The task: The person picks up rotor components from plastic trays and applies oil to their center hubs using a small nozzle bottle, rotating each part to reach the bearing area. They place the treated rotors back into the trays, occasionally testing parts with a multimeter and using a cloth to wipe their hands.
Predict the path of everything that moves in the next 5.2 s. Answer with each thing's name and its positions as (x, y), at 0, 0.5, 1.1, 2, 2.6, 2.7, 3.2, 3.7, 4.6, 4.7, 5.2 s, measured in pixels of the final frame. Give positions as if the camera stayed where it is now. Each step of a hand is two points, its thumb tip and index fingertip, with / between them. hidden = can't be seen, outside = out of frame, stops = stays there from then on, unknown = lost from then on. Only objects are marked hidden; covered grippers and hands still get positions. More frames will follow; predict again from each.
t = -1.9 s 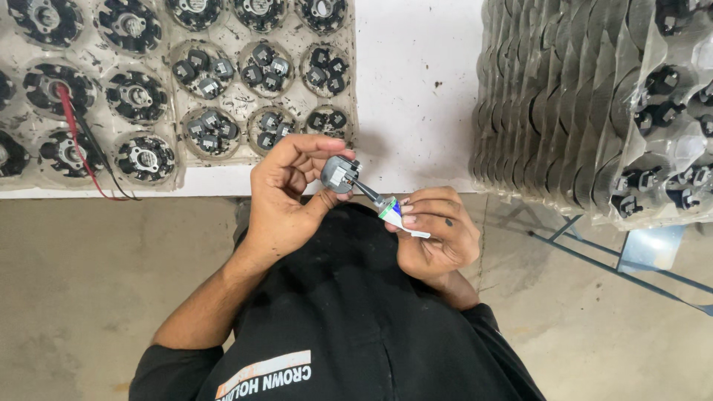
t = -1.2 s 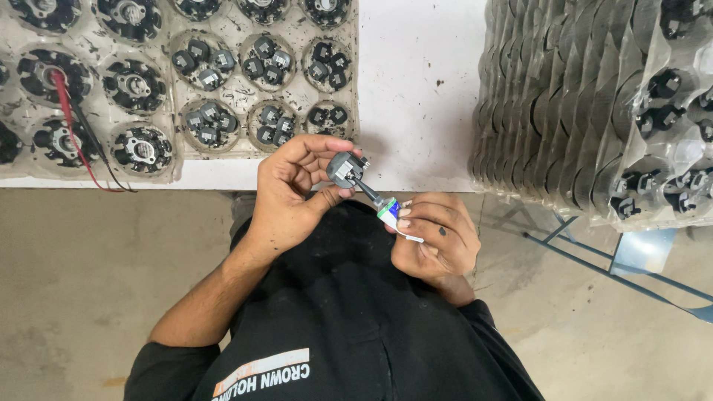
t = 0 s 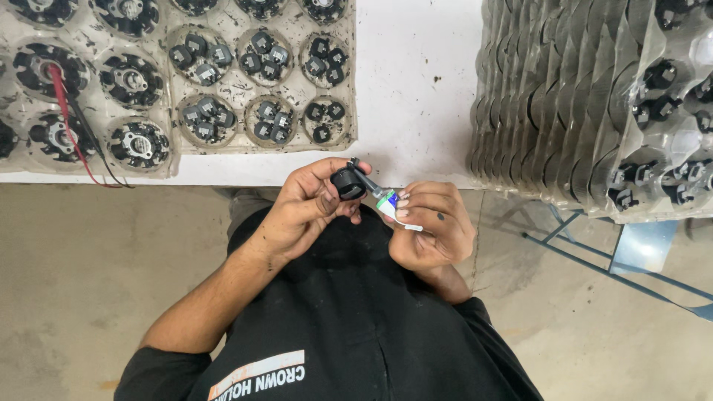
small glue tube with dark nozzle: (388, 203) (438, 172) (429, 183) (436, 173) (412, 206) (410, 206) (404, 208) (400, 206) (406, 198) stops
small black round component: (349, 183) (328, 117) (330, 117) hidden hidden hidden hidden hidden hidden hidden hidden
small black round component: hidden hidden hidden (343, 108) (366, 164) (366, 163) (365, 165) (367, 166) (372, 179) stops
left hand: (333, 189)/(362, 169) (332, 134)/(322, 109) (326, 144)/(332, 132) (350, 117)/(349, 101) (371, 182)/(373, 142) (370, 182)/(375, 141) (367, 184)/(375, 141) (371, 184)/(377, 145) (361, 183)/(384, 170) (361, 182)/(383, 170) (350, 184)/(380, 169)
right hand: (395, 195)/(408, 210) (439, 174)/(456, 178) (428, 198)/(445, 191) (451, 183)/(452, 175) (408, 206)/(430, 212) (405, 208)/(427, 212) (411, 202)/(422, 214) (404, 198)/(417, 211) (403, 191)/(423, 203) (404, 191)/(424, 203) (411, 194)/(421, 204)

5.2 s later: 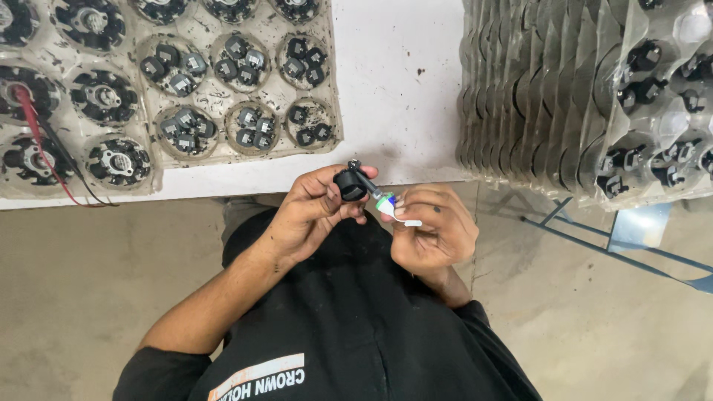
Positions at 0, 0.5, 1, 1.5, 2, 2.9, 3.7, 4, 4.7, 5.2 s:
small glue tube with dark nozzle: (385, 204) (439, 182) (424, 175) (425, 156) (417, 157) (297, 177) (250, 193) (250, 192) (237, 188) (225, 180)
small black round component: (351, 184) (315, 114) (315, 114) (299, 116) hidden hidden hidden hidden hidden hidden
small black round component: hidden hidden hidden (295, 62) (317, 99) (235, 143) (190, 153) (197, 150) (192, 146) (199, 139)
left hand: (334, 192)/(364, 173) (323, 121)/(308, 106) (327, 123)/(308, 116) (303, 76)/(291, 45) (323, 113)/(318, 81) (248, 162)/(226, 120) (202, 172)/(183, 125) (207, 172)/(192, 121) (200, 172)/(188, 119) (205, 161)/(199, 113)
right hand: (396, 198)/(406, 208) (437, 185)/(458, 187) (423, 178)/(441, 179) (418, 159)/(440, 155) (417, 160)/(433, 161) (290, 176)/(312, 187) (247, 193)/(264, 209) (248, 189)/(263, 205) (253, 186)/(248, 195) (242, 179)/(238, 188)

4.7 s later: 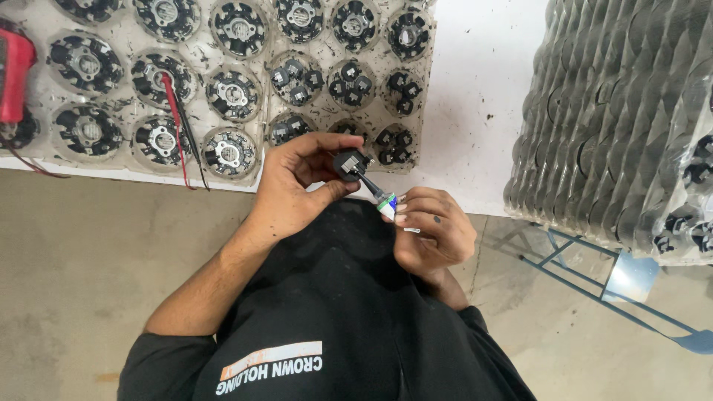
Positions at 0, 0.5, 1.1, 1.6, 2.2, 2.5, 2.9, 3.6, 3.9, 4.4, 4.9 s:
small glue tube with dark nozzle: (388, 205) (383, 197) (395, 195) (398, 202) (504, 213) (522, 221) (545, 209) (544, 205) (544, 203) (548, 219) (552, 229)
small black round component: (351, 164) (353, 158) (364, 170) (361, 175) (376, 105) (382, 102) (374, 99) hidden hidden hidden hidden
small black round component: hidden hidden hidden hidden hidden hidden hidden (385, 78) (388, 72) (470, 140) (513, 181)
left hand: (350, 185)/(356, 142) (354, 177)/(358, 137) (351, 179)/(367, 156) (343, 179)/(369, 163) (381, 116)/(377, 92) (391, 111)/(376, 100) (380, 112)/(363, 98) (390, 84)/(380, 69) (394, 73)/(388, 58) (471, 155)/(480, 119) (506, 196)/(529, 160)
right hand: (395, 204)/(406, 214) (390, 198)/(402, 207) (399, 192)/(416, 206) (403, 202)/(416, 212) (501, 212)/(519, 226) (517, 222)/(537, 233) (536, 214)/(559, 220) (535, 210)/(557, 215) (538, 208)/(558, 214) (532, 218)/(556, 224) (536, 230)/(563, 240)

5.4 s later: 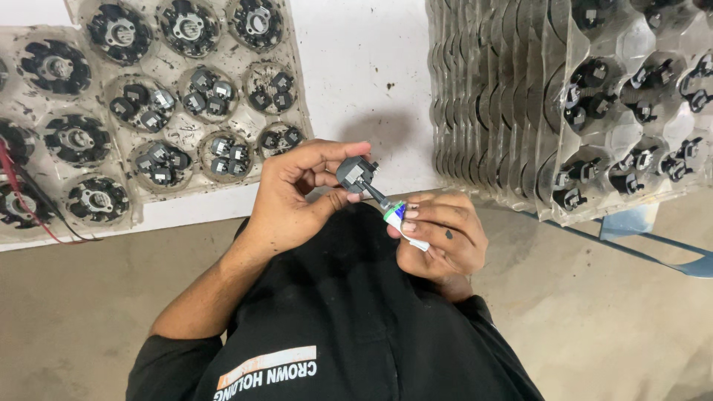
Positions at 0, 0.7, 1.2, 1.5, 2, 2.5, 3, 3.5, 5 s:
small glue tube with dark nozzle: (396, 215) (395, 207) (401, 208) (402, 211) (396, 201) (422, 200) (420, 196) (421, 190) (341, 221)
small black round component: (356, 174) (355, 166) (364, 187) (364, 187) (355, 182) (252, 77) hidden hidden hidden
left hand: (352, 190)/(363, 147) (357, 187)/(364, 142) (360, 199)/(374, 166) (361, 200)/(378, 169) (346, 190)/(365, 164) (260, 88)/(255, 59) (257, 81)/(275, 67) (272, 79)/(280, 67) (299, 193)/(287, 154)
right hand: (389, 210)/(409, 223) (389, 203)/(412, 216) (395, 206)/(418, 216) (397, 207)/(419, 219) (396, 200)/(415, 209) (418, 198)/(441, 205) (417, 195)/(437, 201) (418, 189)/(438, 193) (334, 216)/(353, 228)

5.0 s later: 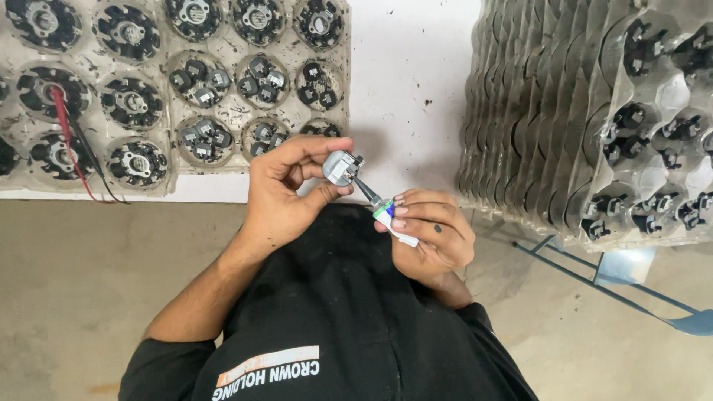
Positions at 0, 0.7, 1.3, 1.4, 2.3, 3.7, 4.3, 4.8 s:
small glue tube with dark nozzle: (385, 214) (384, 226) (378, 219) (388, 214) (391, 203) (440, 194) (451, 193) (436, 202)
small black round component: (341, 167) (347, 181) (345, 177) (345, 180) (357, 182) (324, 90) (326, 81) hidden
left hand: (345, 183)/(344, 144) (346, 200)/(352, 156) (350, 198)/(355, 157) (350, 197)/(355, 159) (351, 192)/(368, 166) (334, 106)/(325, 76) (337, 91)/(324, 76) unknown
right hand: (377, 208)/(398, 220) (385, 218)/(401, 235) (380, 214)/(398, 229) (386, 213)/(408, 224) (384, 204)/(406, 209) (436, 193)/(456, 202) (447, 194)/(466, 198) (432, 207)/(449, 207)

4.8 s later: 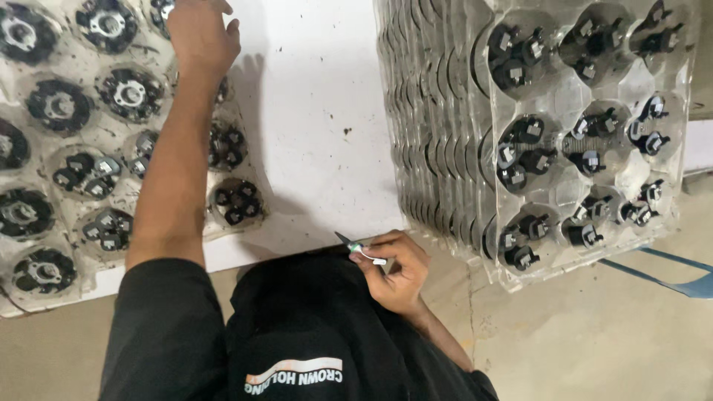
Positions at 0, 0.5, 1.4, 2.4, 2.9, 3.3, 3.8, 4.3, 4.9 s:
small glue tube with dark nozzle: (356, 248) (382, 246) (376, 221) (257, 204) (250, 215) (255, 225) (255, 236) (229, 250) (235, 249)
grey work glove used as a rag: hidden outside (306, 80) (258, 164) (249, 189) (257, 202) (259, 219) (242, 211) (244, 218)
right hand: (355, 253)/(370, 252) (379, 250)/(392, 248) (374, 225)/(387, 224) (259, 197)/(264, 196) (247, 227)/(247, 218) (246, 235)/(243, 232) (247, 245)/(240, 238) (233, 263)/(220, 255) (245, 247)/(226, 251)

